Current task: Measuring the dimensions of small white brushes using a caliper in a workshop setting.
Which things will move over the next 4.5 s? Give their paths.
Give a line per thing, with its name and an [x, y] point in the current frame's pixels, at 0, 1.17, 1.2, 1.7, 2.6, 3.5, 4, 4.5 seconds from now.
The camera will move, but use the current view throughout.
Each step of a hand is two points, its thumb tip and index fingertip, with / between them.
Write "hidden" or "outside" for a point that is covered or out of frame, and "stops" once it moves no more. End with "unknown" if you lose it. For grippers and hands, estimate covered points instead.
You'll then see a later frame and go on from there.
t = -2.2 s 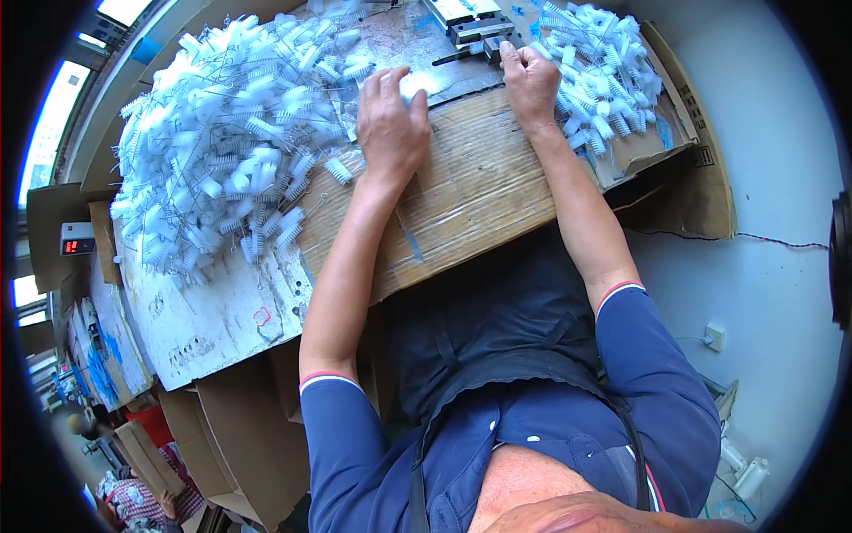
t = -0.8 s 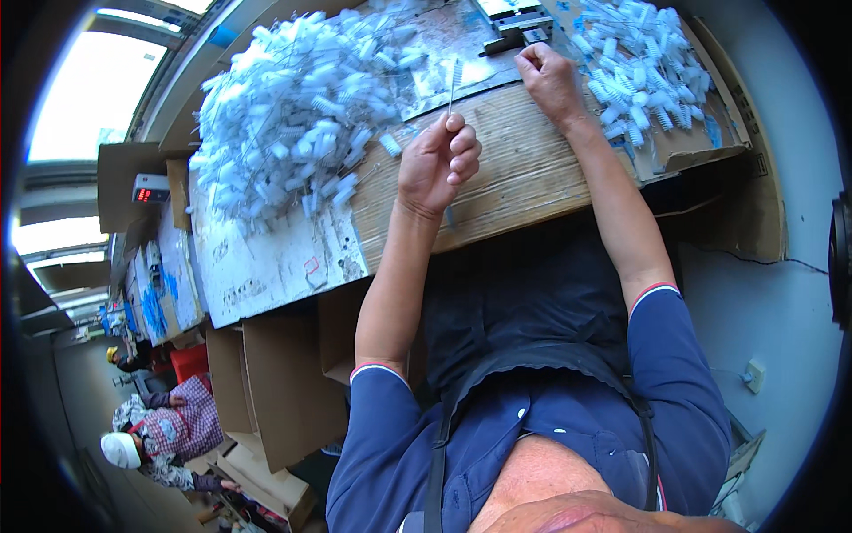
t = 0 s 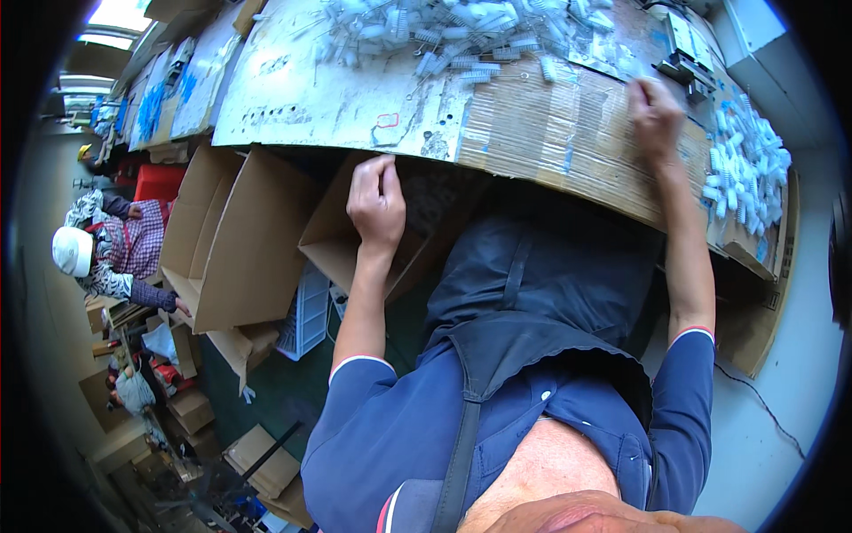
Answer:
small white wire brush: hidden [585, 94] [585, 94] [649, 97] [686, 87] [687, 79] [680, 75] [669, 36]
left hand: [390, 165]/[391, 159] [533, 84]/[514, 64] [542, 86]/[523, 66] [569, 79]/[562, 58] [677, 112]/[678, 106] [659, 84]/[654, 54] [653, 67]/[647, 62] [629, 36]/[624, 33]
right hand: [634, 83]/[635, 82] [599, 111]/[601, 91] [603, 112]/[605, 89] [646, 118]/[646, 124] [681, 105]/[683, 116] [687, 93]/[685, 111] [646, 105]/[653, 112] [578, 98]/[601, 101]

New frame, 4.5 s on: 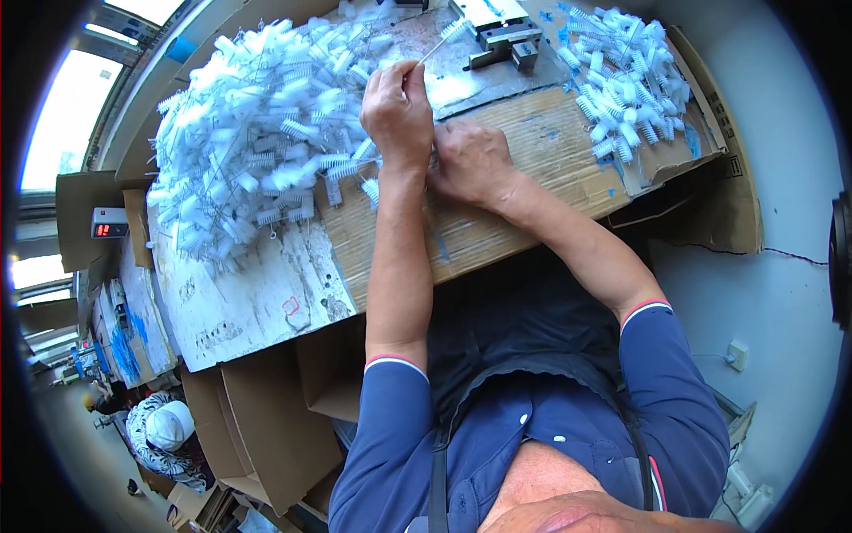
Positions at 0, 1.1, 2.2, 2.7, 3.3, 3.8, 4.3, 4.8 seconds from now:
small white wire brush: [453, 32] [475, 34] [502, 42] [488, 38] [369, 192] [352, 334] hidden hidden
small white wire brush: hidden [512, 60] [512, 50] [494, 54] [375, 195] [366, 339] hidden hidden
small white wire brush: hidden hidden hidden hidden hidden hidden [399, 142] [428, 130]
left hand: [420, 65]/[414, 66] [451, 66]/[445, 64] [478, 63]/[471, 64] [456, 60]/[449, 62] [372, 198]/[373, 196] [357, 360]/[354, 355] [361, 314]/[359, 311] [392, 148]/[380, 126]
right hand: [421, 164]/[444, 145] [519, 72]/[527, 79] [523, 56]/[531, 65] [509, 63]/[517, 70] [445, 124]/[448, 120] [387, 164]/[403, 154] [415, 127]/[427, 126] [456, 132]/[463, 129]

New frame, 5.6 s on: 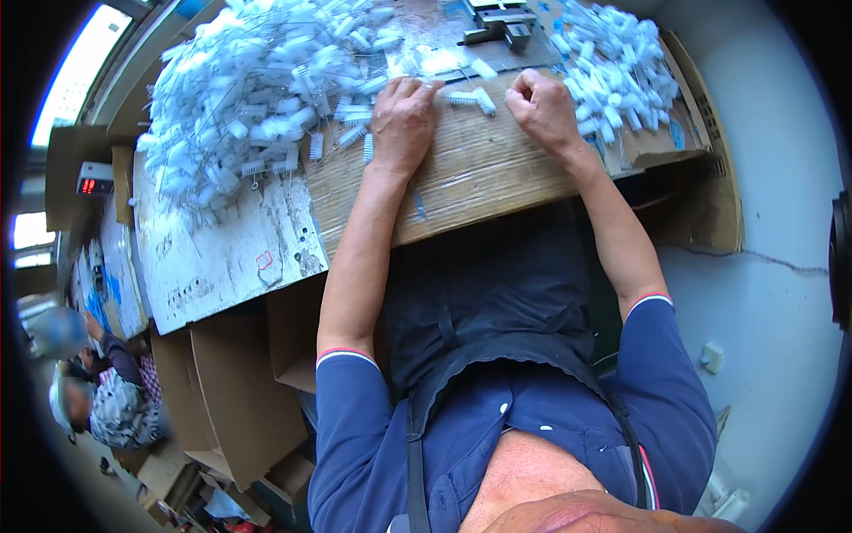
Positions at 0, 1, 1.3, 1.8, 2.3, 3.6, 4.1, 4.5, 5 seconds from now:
small white wire brush: [483, 101] [490, 67] [496, 68] [509, 43] stops
left hand: [432, 97]/[443, 85] [482, 61]/[466, 50] [492, 61]/[489, 54] [445, 70]/[445, 62] [445, 69]/[444, 61] [446, 69]/[445, 59] [448, 69]/[447, 59] [452, 67]/[451, 57] [450, 66]/[443, 52]
right hand: [510, 93]/[513, 99] [507, 104]/[513, 105] [507, 92]/[513, 99] [517, 61]/[526, 70] [517, 61]/[523, 70] [517, 60]/[524, 71] [521, 58]/[528, 70] [523, 60]/[531, 71] [512, 53]/[524, 67]

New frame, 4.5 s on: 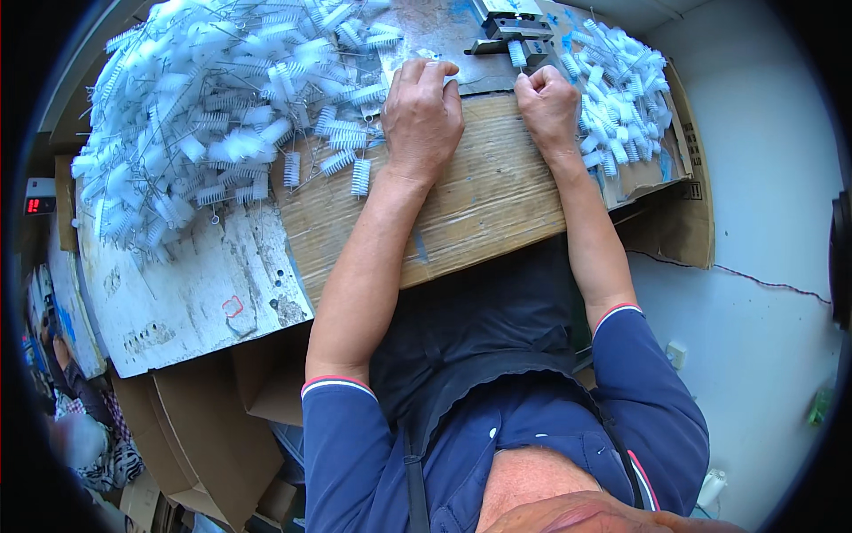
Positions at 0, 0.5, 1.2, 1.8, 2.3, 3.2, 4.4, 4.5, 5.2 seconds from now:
small white wire brush: [516, 55] [517, 55] [501, 47] [485, 30] [437, 40] [258, 357] hidden hidden hidden
left hand: [452, 79]/[453, 68] [450, 78]/[445, 61] [470, 56]/[455, 43] [459, 58]/[456, 59] [430, 77]/[446, 85] [285, 373]/[285, 361] [499, 145]/[516, 141] [491, 146]/[505, 145] [462, 119]/[467, 101]
right hand: [523, 76]/[530, 90] [513, 67]/[522, 84] [521, 59]/[522, 79] [514, 61]/[518, 66] [496, 74]/[500, 75] [394, 130]/[390, 113] [518, 77]/[524, 85] [517, 75]/[523, 85] [520, 63]/[523, 78]

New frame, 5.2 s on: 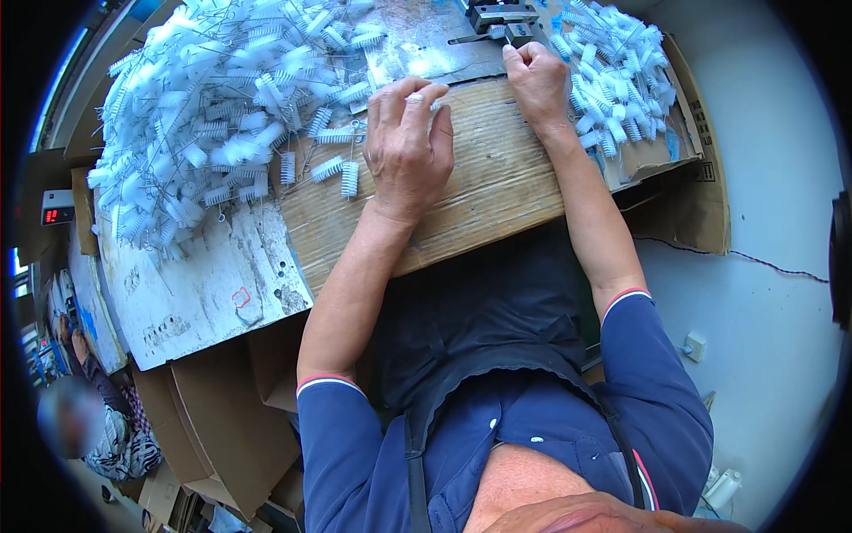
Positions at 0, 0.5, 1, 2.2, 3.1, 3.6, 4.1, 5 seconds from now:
small white wire brush: [503, 33] [488, 33] [478, 30] [292, 333] hidden hidden hidden hidden
small white wire brush: hidden hidden hidden hidden [469, 66] [499, 54] [504, 45] [497, 33]
small white wire brush: hidden hidden hidden hidden hidden [526, 58] [485, 102] [485, 102]
left hand: [445, 108]/[445, 90] [457, 50]/[439, 27] [445, 39]/[433, 36] [307, 354]/[301, 346] [453, 95]/[449, 83] [489, 83]/[484, 74] [456, 98]/[449, 92] [456, 82]/[443, 64]
right hand: [508, 48]/[514, 63] [528, 42]/[527, 58] [524, 40]/[523, 55] [405, 110]/[397, 105] [460, 87]/[457, 79] [495, 68]/[490, 77] [508, 65]/[510, 74] [505, 44]/[510, 61]

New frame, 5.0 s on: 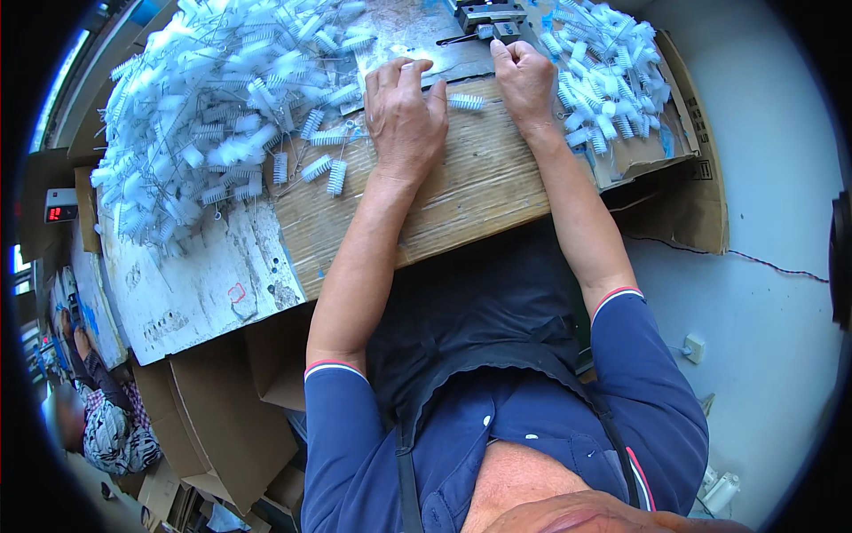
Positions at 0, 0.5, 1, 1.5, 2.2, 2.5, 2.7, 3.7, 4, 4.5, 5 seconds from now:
small white wire brush: [486, 32] [476, 31] [448, 39] [274, 308] hidden hidden hidden hidden hidden hidden hidden
small white wire brush: [465, 103] [465, 103] [474, 100] [482, 97] [492, 97] [489, 48] [498, 45] [488, 34] [485, 30] [484, 29] [426, 97]
left hand: [443, 81]/[430, 64] [440, 42]/[429, 40] [408, 70]/[398, 71] [288, 339]/[286, 337] [432, 116]/[435, 101] [466, 87]/[463, 93] [482, 92]/[479, 95] [452, 71]/[445, 56] [446, 67]/[422, 44] [441, 42]/[434, 40] [380, 131]/[373, 132]
right hand: [494, 42]/[500, 59] [486, 65]/[492, 70] [451, 92]/[450, 86] [459, 98]/[445, 84] [458, 99]/[445, 87] [474, 71]/[459, 65] [487, 58]/[482, 71] [489, 42]/[496, 54] [491, 35]/[498, 51] [490, 35]/[495, 49] [564, 65]/[571, 68]

